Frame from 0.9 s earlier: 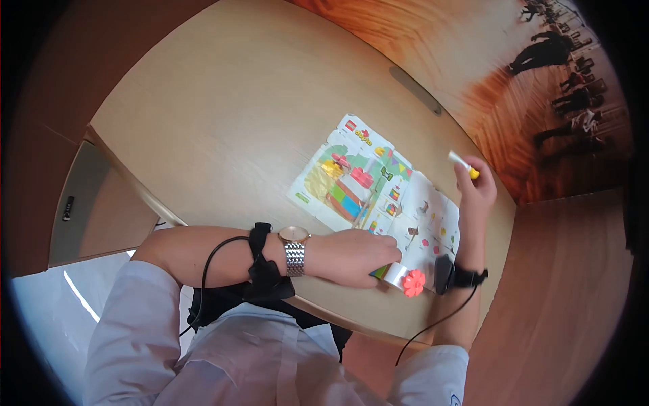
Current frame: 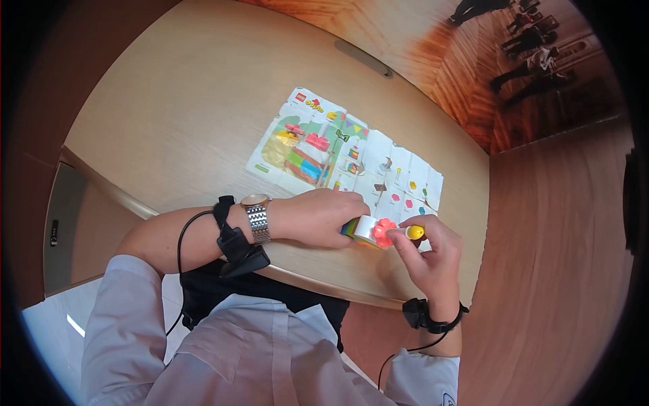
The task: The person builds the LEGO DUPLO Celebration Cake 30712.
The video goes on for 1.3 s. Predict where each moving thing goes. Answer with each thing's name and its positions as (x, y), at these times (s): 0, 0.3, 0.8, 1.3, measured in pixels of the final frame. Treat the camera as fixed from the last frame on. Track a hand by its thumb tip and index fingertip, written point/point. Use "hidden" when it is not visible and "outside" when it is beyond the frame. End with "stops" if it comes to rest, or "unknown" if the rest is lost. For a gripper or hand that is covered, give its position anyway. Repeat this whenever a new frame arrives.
right hand: (390, 231)/(403, 226) (386, 228)/(397, 226) (398, 277)/(404, 266) (337, 347)/(338, 338)

